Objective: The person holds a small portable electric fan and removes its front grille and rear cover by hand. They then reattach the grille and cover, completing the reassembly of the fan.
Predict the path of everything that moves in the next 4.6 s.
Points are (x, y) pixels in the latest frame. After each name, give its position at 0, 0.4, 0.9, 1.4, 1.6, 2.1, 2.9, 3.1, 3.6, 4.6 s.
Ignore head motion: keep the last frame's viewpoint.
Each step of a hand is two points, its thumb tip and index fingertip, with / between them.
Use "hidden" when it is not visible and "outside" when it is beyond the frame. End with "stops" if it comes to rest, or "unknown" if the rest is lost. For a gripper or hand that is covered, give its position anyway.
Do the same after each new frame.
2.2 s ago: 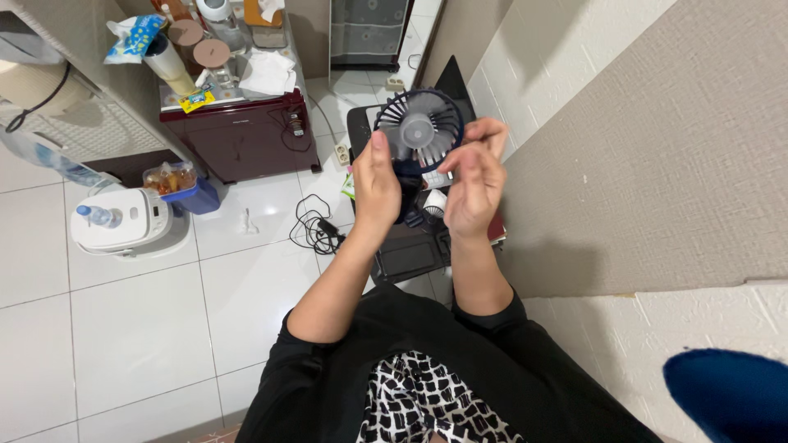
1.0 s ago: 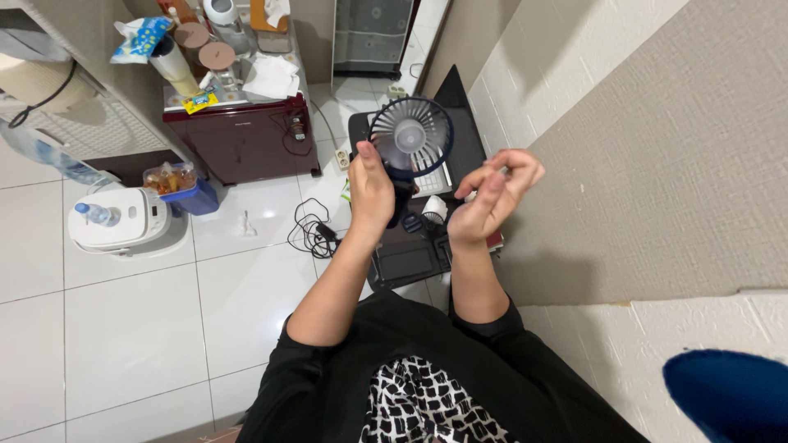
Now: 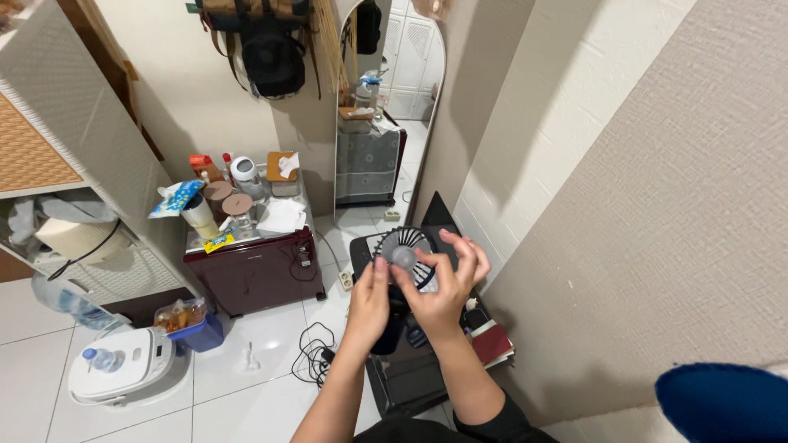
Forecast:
navy handheld fan: (398, 281) (385, 277) (386, 266) (383, 267) (387, 272) (386, 287) (364, 272) (368, 267) (379, 258) (367, 258)
round fan grille with copper ring: (426, 312) (426, 312) (426, 312) (426, 312) (426, 312) (426, 312) (417, 309) (435, 260) (453, 270) (421, 264)
left hand: (377, 260)/(393, 274) (351, 259)/(378, 261) (351, 251)/(382, 253) (356, 253)/(380, 257) (359, 253)/(382, 256) (361, 262)/(382, 270) (340, 259)/(355, 262) (365, 253)/(358, 251) (389, 259)/(374, 243) (362, 260)/(358, 244)
right hand: (398, 266)/(422, 260) (417, 278)/(405, 261) (427, 285)/(423, 243) (451, 279)/(441, 237) (482, 266)/(453, 252) (409, 322)/(419, 306) (422, 298)/(428, 293) (449, 271)/(452, 264) (461, 298)/(459, 304) (436, 267)/(440, 231)

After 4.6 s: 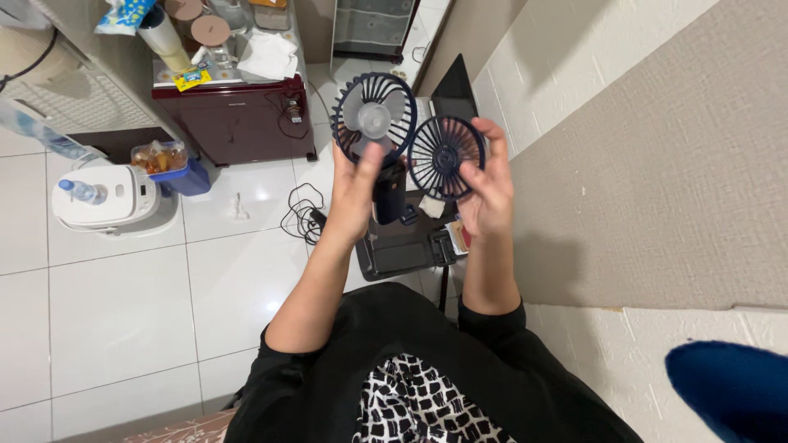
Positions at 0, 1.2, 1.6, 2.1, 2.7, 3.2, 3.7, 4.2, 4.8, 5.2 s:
navy handheld fan: (379, 143) (384, 144) (386, 136) (383, 130) (392, 124) (403, 136) (408, 153) (421, 165) (430, 186) (445, 190)
round fan grille with copper ring: (446, 158) (404, 126) (451, 134) (419, 135) (421, 135) (431, 131) (436, 141) (446, 152) (457, 179) (476, 185)
left hand: (375, 145)/(369, 122) (388, 144)/(406, 137) (333, 126)/(398, 136) (341, 137)/(389, 117) (353, 129)/(403, 110) (367, 144)/(428, 131) (383, 177)/(399, 117) (420, 208)/(414, 110) (437, 245)/(436, 124) (458, 247)/(459, 148)
right hand: (465, 166)/(478, 119) (472, 126)/(366, 142) (418, 184)/(473, 119) (375, 163)/(446, 139) (374, 166)/(479, 107) (382, 161)/(480, 104) (396, 192)/(476, 106) (422, 212)/(474, 101) (439, 241)/(467, 117) (517, 178)/(454, 107)

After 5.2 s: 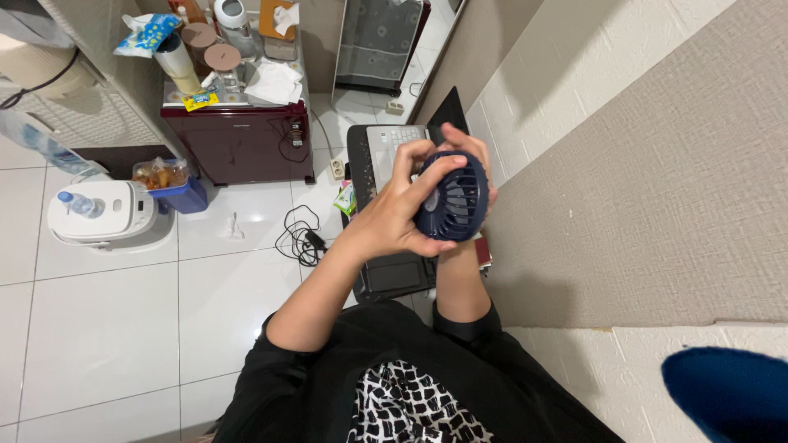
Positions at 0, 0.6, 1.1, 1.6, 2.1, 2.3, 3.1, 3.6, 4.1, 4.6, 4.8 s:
navy handheld fan: (443, 201) (395, 129) (409, 137) (410, 131) (384, 129) (387, 134) (399, 142) (418, 155) (408, 153) (407, 152) (381, 140)
round fan grille with copper ring: (472, 197) (391, 94) (405, 94) (405, 89) (375, 86) (383, 92) (399, 111) (429, 124) (425, 114) (420, 113) (392, 98)
small black lanyard loop: hidden hidden hidden hidden (441, 159) (443, 155) (429, 179) hidden hidden hidden (416, 181)
left hand: (455, 253)/(457, 163) (397, 123)/(333, 77) (388, 122)/(363, 71) (410, 147)/(393, 121) (379, 136)/(373, 119) (374, 137)/(379, 125) (407, 170)/(373, 128) (424, 182)/(395, 129) (416, 170)/(412, 145) (425, 185)/(407, 135) (396, 171)/(388, 132)
right hand: (508, 190)/(452, 129) (401, 211)/(417, 167) (427, 209)/(409, 183) (426, 203)/(422, 174) (444, 165)/(443, 157) (447, 161)/(442, 152) (437, 183)/(437, 179) (439, 189)/(439, 173) (431, 190)/(435, 185) (432, 187)/(439, 185) (444, 182)/(450, 182)

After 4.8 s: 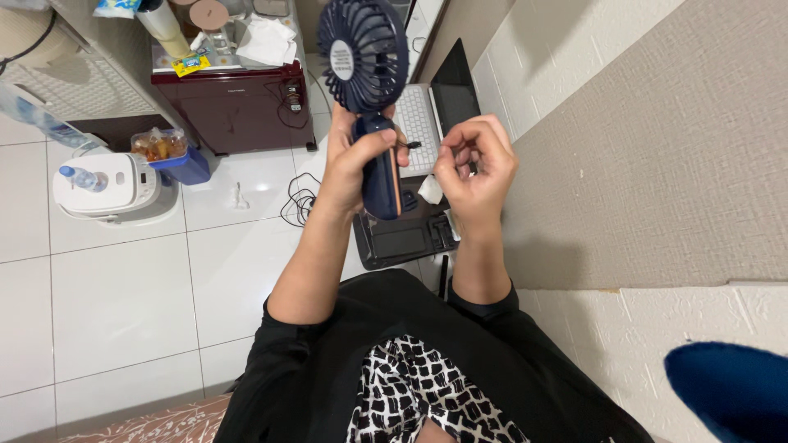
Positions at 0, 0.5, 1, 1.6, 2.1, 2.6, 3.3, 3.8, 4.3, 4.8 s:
navy handheld fan: (372, 101) (394, 111) (399, 113) (401, 123) (400, 114) (389, 105) (379, 99) (390, 104) (398, 108) (385, 105)
round fan grille with copper ring: (382, 52) (411, 64) (414, 68) (412, 80) (423, 73) (403, 60) (388, 53) (400, 60) (411, 63) (394, 60)
small black lanyard loop: (412, 145) (419, 152) (426, 160) hidden hidden hidden (410, 137) (421, 143) (429, 142) (424, 137)
left hand: (389, 135)/(380, 92) (410, 148)/(396, 91) (396, 127)/(393, 93) (401, 121)/(355, 77) (394, 132)/(363, 83) (397, 135)/(346, 73) (401, 138)/(331, 81) (411, 148)/(340, 85) (416, 151)/(352, 84) (411, 144)/(337, 88)
right hand: (443, 146)/(449, 145) (422, 154)/(425, 150) (436, 149)/(436, 142) (421, 150)/(427, 147) (438, 130)/(443, 126) (410, 155)/(416, 144) (414, 154)/(417, 142) (420, 148)/(424, 140) (453, 134)/(458, 132) (452, 137)/(463, 138)

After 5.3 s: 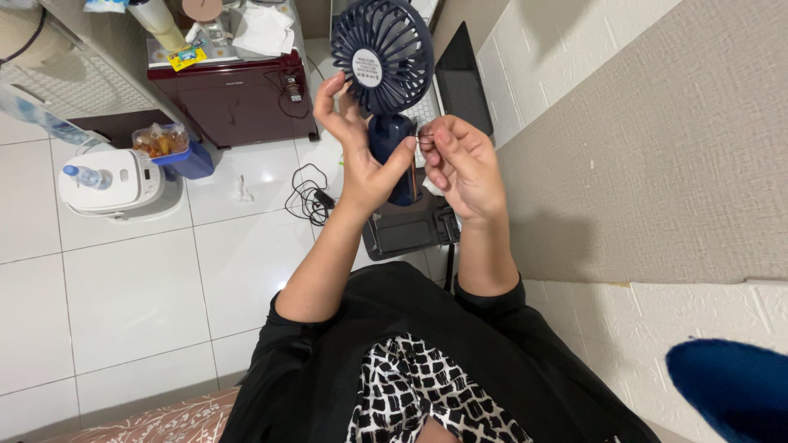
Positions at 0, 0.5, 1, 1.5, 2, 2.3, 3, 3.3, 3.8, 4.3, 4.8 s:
navy handheld fan: (387, 98) (379, 95) (378, 99) (373, 106) (355, 110) (349, 107) (378, 119) (384, 119) (371, 122) (374, 123) (362, 111)
round fan grille with copper ring: (395, 52) (381, 50) (374, 58) (372, 68) (351, 71) (336, 65) (357, 83) (366, 78) (352, 90) (361, 89) (346, 70)
small black lanyard loop: (426, 139) (416, 132) hidden hidden hidden hidden (419, 156) (442, 154) (420, 161) (414, 164) (410, 152)
left hand: (411, 136)/(336, 79) (374, 105)/(327, 75) (379, 105)/(329, 79) (394, 109)/(332, 82) (343, 123)/(368, 119) (326, 124)/(371, 107) (402, 145)/(413, 97) (407, 151)/(420, 105) (394, 144)/(403, 143) (398, 141)/(396, 129) (386, 118)/(386, 117)
right hand: (443, 127)/(432, 136) (421, 138)/(430, 113) (397, 152)/(392, 136) (421, 188)/(420, 183) (389, 170)/(392, 174) (382, 150)/(392, 136) (434, 166)/(439, 138) (446, 161)/(471, 126) (419, 165)/(423, 152) (415, 168)/(420, 160) (429, 155)/(434, 153)

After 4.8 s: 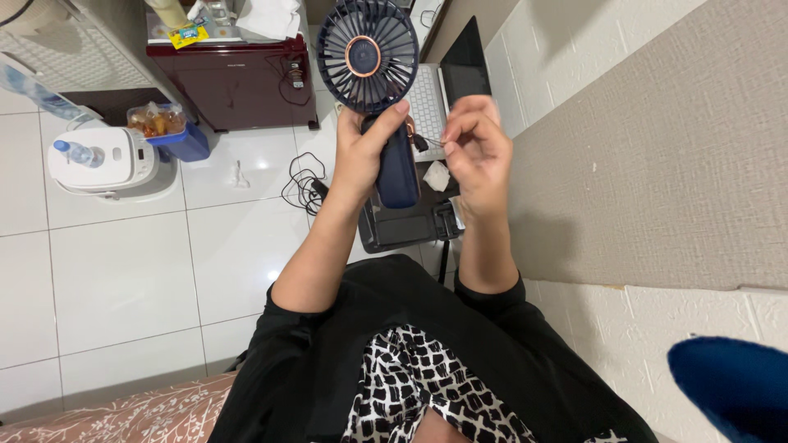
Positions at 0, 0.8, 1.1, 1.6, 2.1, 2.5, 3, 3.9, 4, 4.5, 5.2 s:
navy handheld fan: (378, 98) (380, 93) (401, 105) (398, 128) (392, 125) (384, 109) (378, 87) (472, 98) (479, 104) (489, 78) (486, 73)
round fan grille with copper ring: (364, 55) (370, 59) (398, 70) (407, 100) (399, 99) (392, 81) (386, 56) (520, 69) (524, 71) (541, 33) (533, 19)
small black lanyard loop: (425, 143) (421, 119) (436, 135) hidden hidden hidden hidden hidden hidden hidden hidden
left hand: (402, 107)/(401, 106) (407, 107)/(398, 97) (427, 123)/(413, 100) (419, 151)/(410, 135) (409, 143)/(398, 133) (402, 125)/(391, 111) (404, 101)/(385, 76) (449, 179)/(427, 133) (451, 175)/(431, 128) (460, 158)/(430, 104) (461, 164)/(424, 106)
right hand: (444, 147)/(448, 146) (427, 153)/(431, 124) (435, 140)/(440, 123) (445, 121)/(442, 119) (441, 160)/(436, 160) (408, 161)/(424, 159) (465, 138)/(489, 102) (499, 102)/(520, 32) (510, 103)/(508, 46) (492, 136)/(505, 89) (483, 134)/(499, 99)

